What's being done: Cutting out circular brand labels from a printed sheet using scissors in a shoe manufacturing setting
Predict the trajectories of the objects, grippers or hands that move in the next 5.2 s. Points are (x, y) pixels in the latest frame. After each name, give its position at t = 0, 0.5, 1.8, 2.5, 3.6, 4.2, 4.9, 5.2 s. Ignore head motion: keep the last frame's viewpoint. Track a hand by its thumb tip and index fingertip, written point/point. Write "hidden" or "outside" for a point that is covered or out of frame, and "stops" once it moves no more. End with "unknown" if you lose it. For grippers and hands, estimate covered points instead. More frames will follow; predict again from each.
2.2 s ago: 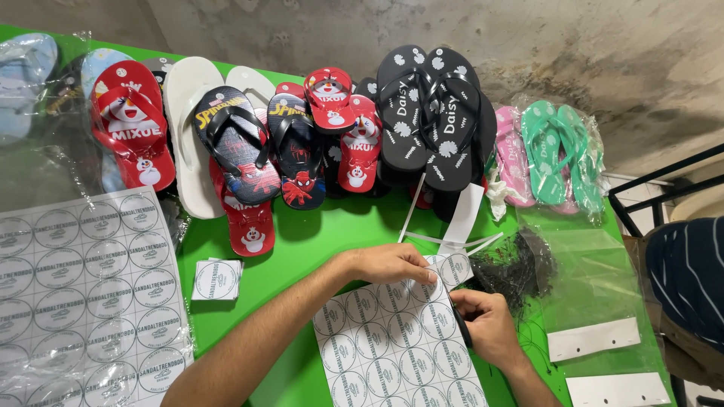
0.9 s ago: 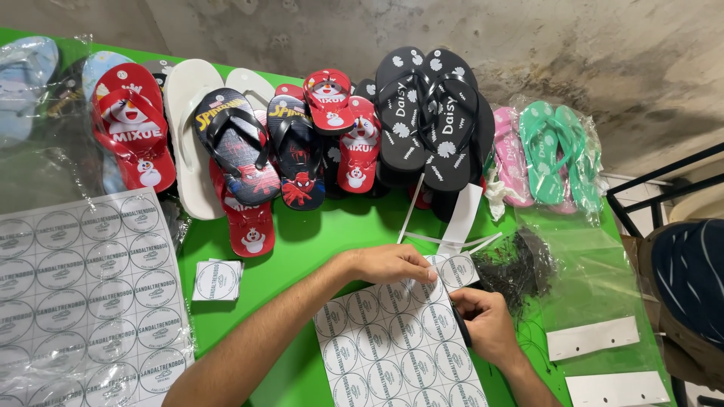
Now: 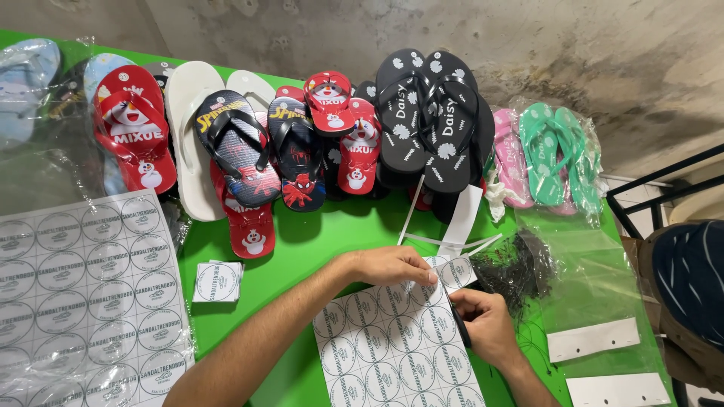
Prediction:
printed sheet of round labels: (396, 347) (396, 347) (390, 346) (397, 345) (434, 217) (408, 224) (383, 200) (386, 200)
black-handled scissors: (456, 315) (457, 315) (477, 294) (464, 314) (499, 263) (469, 273) (438, 313) (434, 314)
left hand: (438, 281)/(410, 284) (438, 281)/(408, 280) (436, 272)/(413, 282) (429, 270)/(419, 281) (419, 249)/(427, 234) (397, 276)/(394, 256) (398, 271)/(390, 257) (392, 266)/(393, 258)
right hand: (435, 319)/(438, 306) (436, 317)/(438, 305) (463, 304)/(459, 292) (445, 324)/(449, 310) (474, 263)/(483, 251) (447, 283)/(447, 271) (422, 331)/(426, 329) (418, 330)/(421, 327)

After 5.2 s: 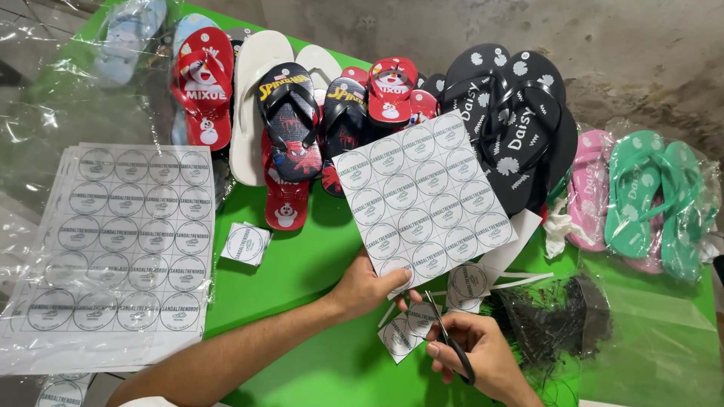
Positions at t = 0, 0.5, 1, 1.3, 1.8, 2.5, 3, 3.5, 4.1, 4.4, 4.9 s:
printed sheet of round labels: (424, 203) (455, 215) (454, 221) (453, 215) (449, 216) (455, 220) (454, 216) (448, 212) stops
left hand: (413, 273)/(418, 265) (420, 279)/(420, 278) (424, 283)/(425, 283) (423, 284)/(422, 283) (420, 282)/(419, 280) (424, 287)/(424, 282) (424, 284)/(421, 281) (428, 289)/(428, 283) (427, 287)/(428, 279) (427, 288)/(425, 283) (426, 287)/(428, 277)

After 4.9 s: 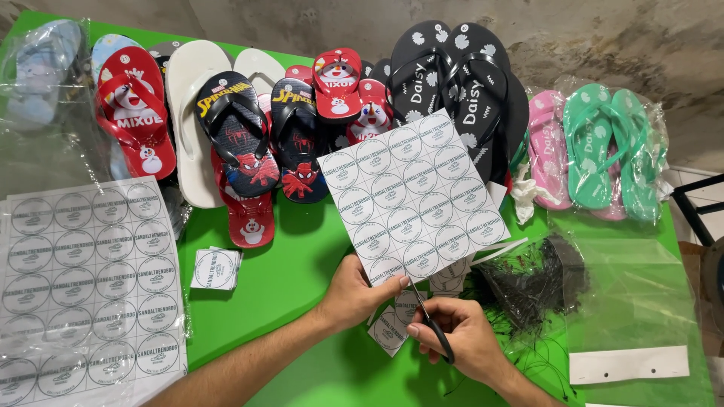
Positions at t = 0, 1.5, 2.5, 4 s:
left hand: (406, 278)/(407, 267) (406, 282)/(400, 280) (404, 277)/(404, 273) (407, 282)/(392, 290)

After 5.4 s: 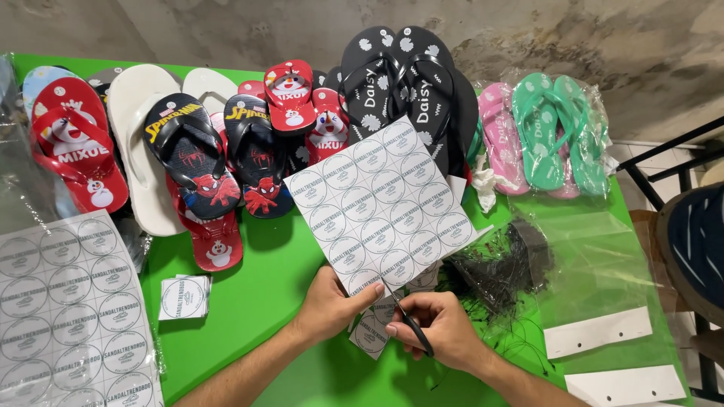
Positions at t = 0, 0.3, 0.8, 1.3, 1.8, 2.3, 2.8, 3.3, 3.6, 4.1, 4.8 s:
left hand: (380, 285)/(384, 274) (381, 285)/(384, 273) (381, 284)/(377, 289) (382, 285)/(375, 292) (383, 286)/(382, 284) (384, 289)/(383, 291) stops

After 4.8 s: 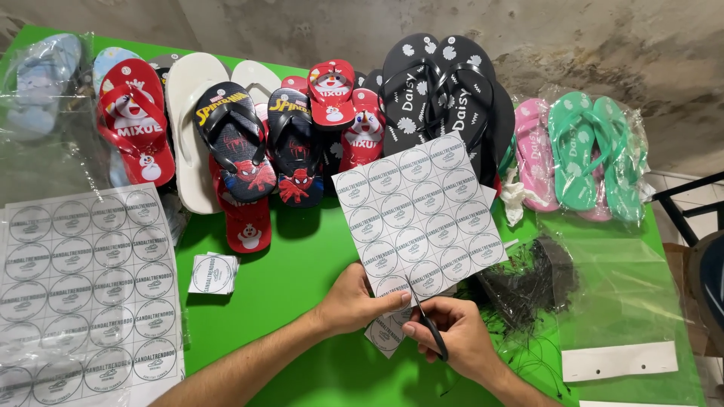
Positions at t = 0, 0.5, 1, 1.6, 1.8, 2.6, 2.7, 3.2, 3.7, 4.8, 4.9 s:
left hand: (408, 295)/(408, 290) (408, 295)/(410, 289) (409, 296)/(411, 288) (410, 298)/(412, 289) (410, 298)/(410, 292) (408, 299)/(411, 287) (408, 299)/(410, 288) (401, 282)/(402, 273) (400, 283)/(404, 273) (396, 277)/(397, 277) (393, 274)/(394, 273)

